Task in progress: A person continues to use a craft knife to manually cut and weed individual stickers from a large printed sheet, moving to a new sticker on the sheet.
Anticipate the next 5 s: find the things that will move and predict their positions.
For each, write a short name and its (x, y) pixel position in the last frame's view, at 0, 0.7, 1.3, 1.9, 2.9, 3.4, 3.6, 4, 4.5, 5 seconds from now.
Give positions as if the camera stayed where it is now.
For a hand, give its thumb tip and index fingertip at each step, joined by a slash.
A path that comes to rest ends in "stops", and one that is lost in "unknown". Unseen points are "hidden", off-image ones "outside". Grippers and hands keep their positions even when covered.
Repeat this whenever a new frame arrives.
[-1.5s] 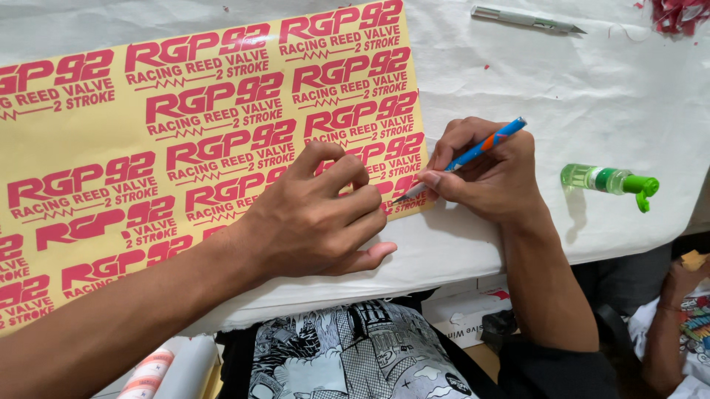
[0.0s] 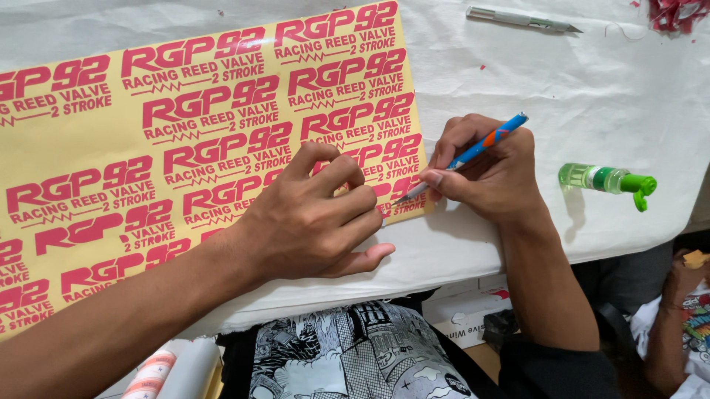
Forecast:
blue and orange craft knife: (466, 156) (469, 163) (463, 166) (459, 166) (491, 139) (480, 141) (478, 143) (476, 147) (481, 139) (480, 139)
left hand: (400, 243)/(359, 217) (401, 244)/(357, 219) (400, 242)/(356, 217) (400, 241)/(355, 216) (397, 266)/(348, 220) (399, 259)/(348, 217) (397, 259)/(343, 212) (398, 266)/(345, 208) stops
right hand: (420, 174)/(442, 164) (421, 177)/(446, 171) (415, 179)/(437, 177) (412, 183)/(435, 176) (448, 144)/(473, 144) (435, 147)/(460, 148) (432, 147)/(456, 148) (433, 157)/(458, 155) (437, 144)/(461, 147) (434, 146)/(458, 146)

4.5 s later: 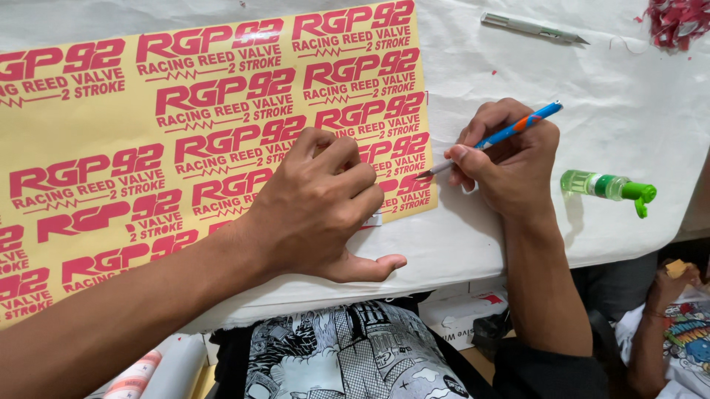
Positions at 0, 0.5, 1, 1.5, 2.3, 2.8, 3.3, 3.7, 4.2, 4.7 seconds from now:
blue and orange craft knife: (491, 140) (491, 140) (468, 173) (451, 166) (479, 145) (468, 146) (469, 144) (473, 143) (470, 143) (465, 146)
strip of waste vinyl: (373, 219) (374, 219) (373, 220) (371, 220) (362, 226) (360, 220) stops
left hand: (407, 265)/(354, 206) (408, 263)/(353, 204) (408, 262)/(353, 205) (408, 260)/(353, 207) (360, 283)/(323, 245) (359, 279)/(322, 240) (358, 275)/(323, 232) (356, 275)/(324, 233) (355, 285)/(321, 233) (355, 284)/(321, 231)
right hand: (448, 144)/(471, 147) (445, 145)/(469, 146) (423, 187)/(446, 181) (411, 182)/(431, 177) (437, 149)/(462, 150) (430, 150)/(452, 153) (430, 150)/(453, 151) (434, 149)/(456, 152) (432, 146)/(455, 148) (425, 150)/(449, 153)

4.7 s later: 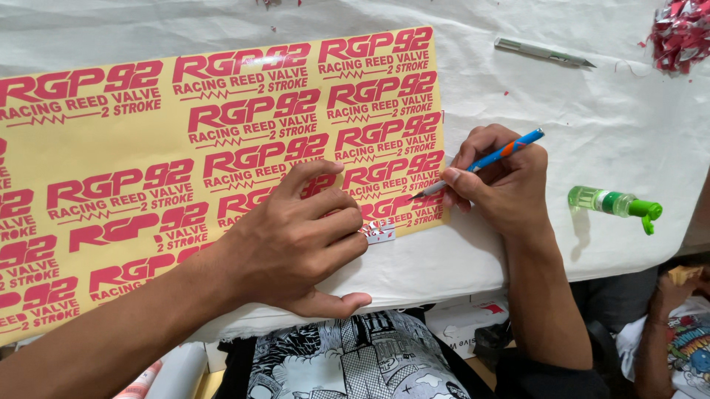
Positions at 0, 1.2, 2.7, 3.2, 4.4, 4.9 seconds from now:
blue and orange craft knife: (480, 164) (480, 165) (440, 175) (440, 178) (464, 181) (461, 181)
right hand: (441, 167)/(465, 171) (441, 170)/(463, 171) (405, 178)/(422, 175) (404, 186)/(423, 183) (427, 185)/(446, 186) (425, 186)/(443, 185)

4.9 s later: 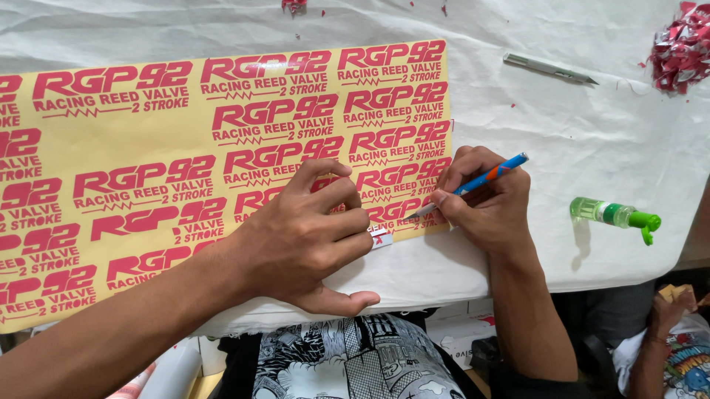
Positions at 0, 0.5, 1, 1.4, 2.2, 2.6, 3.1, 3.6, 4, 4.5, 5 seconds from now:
blue and orange craft knife: (469, 187) (457, 205) (457, 197) (457, 193) (461, 186) (463, 185) (461, 185) (481, 175) (425, 182) stops
strip of waste vinyl: (380, 237) (379, 237) (368, 239) (346, 244) (317, 204) outside outside stops
left hand: (385, 297)/(348, 245) (383, 297)/(347, 243) (379, 286)/(334, 239) (369, 292)/(315, 241) (319, 215)/(269, 198) outside outside (330, 99)/(309, 50) (352, 220)/(344, 193) (349, 217)/(338, 192) (350, 219)/(336, 194)
right hand: (434, 191)/(451, 190) (418, 214)/(437, 212) (423, 206)/(443, 200) (428, 201)/(443, 197) (433, 191)/(449, 190) (434, 192)/(451, 191) (434, 193)/(447, 190) (447, 181)/(464, 179) (393, 191)/(414, 191) stops

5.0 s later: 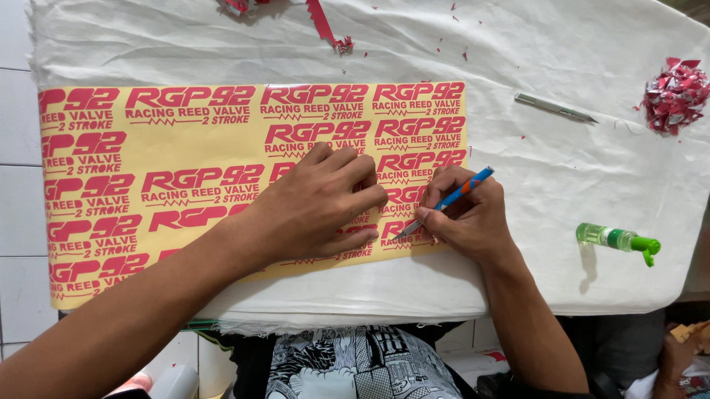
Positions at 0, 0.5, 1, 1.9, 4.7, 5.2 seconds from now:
blue and orange craft knife: (444, 204) (438, 207) (450, 200) (449, 4) hidden hidden
right hand: (414, 207)/(434, 207) (410, 210)/(427, 208) (420, 202)/(441, 199) outside unknown

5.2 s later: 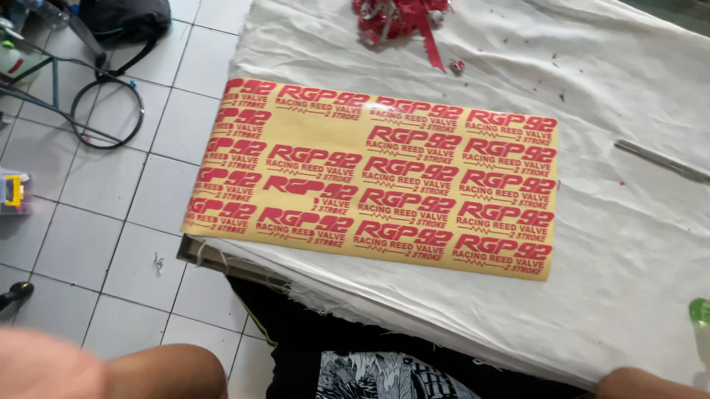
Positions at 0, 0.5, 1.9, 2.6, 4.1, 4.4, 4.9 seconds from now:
blue and orange craft knife: hidden (662, 361) (513, 214) (483, 236) (481, 229) stops
yellow sheet of red stickers: (364, 177) (328, 188) (324, 185) (335, 182) stops
left hand: (73, 362)/outside (293, 257)/(253, 200) (384, 238)/(386, 197) (392, 234)/(395, 198) (393, 234)/(399, 198) (394, 234)/(401, 198) (384, 231)/(394, 201)

